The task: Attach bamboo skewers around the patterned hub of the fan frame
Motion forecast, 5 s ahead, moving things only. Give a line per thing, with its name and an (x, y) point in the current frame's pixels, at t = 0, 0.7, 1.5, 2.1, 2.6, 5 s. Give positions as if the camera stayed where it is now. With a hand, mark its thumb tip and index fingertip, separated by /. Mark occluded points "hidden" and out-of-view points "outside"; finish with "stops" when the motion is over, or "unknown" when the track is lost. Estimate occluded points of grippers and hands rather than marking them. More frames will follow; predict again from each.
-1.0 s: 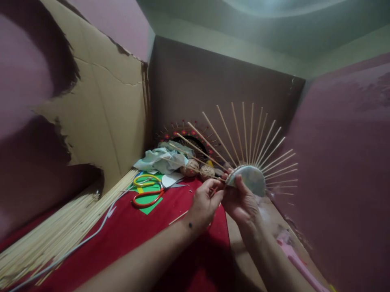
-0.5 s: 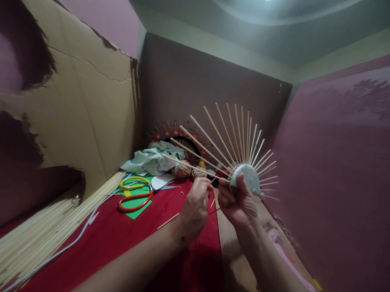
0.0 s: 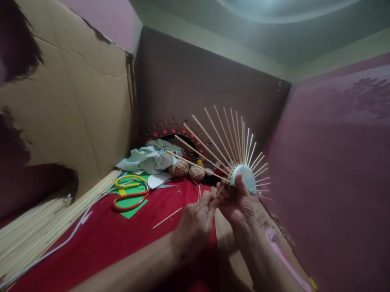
fan frame with patterned hub and bamboo spokes: (243, 178) (237, 183) (239, 182) (233, 182) (236, 180) (233, 185)
bamboo skewer: (218, 194) (218, 196) (184, 181) (174, 184) (178, 179) (165, 194)
left hand: (216, 201)/(219, 208) (219, 202)/(221, 214) (213, 194)/(212, 202) (207, 182)/(204, 191) (218, 197)/(220, 206) (204, 212)/(210, 197)
right hand: (235, 173)/(233, 182) (230, 182)/(227, 182) (223, 182)/(221, 186) (219, 183)/(221, 182) (230, 183)/(228, 185) (224, 187)/(225, 191)

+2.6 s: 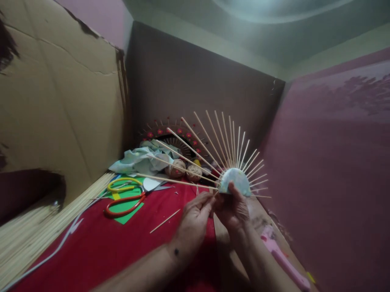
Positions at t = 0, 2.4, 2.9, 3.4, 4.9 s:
fan frame with patterned hub and bamboo spokes: (235, 180) (232, 185) (233, 186) (229, 187) hidden
bamboo skewer: (175, 181) (162, 197) (180, 183) (176, 187) (175, 188)
left hand: (217, 198)/(219, 207) (203, 213)/(209, 198) (207, 209)/(212, 206) (209, 204)/(212, 211) (207, 205)/(211, 207)
right hand: (229, 183)/(227, 185) (222, 187)/(223, 192) (226, 186)/(226, 187) (222, 189)/(220, 189) unknown

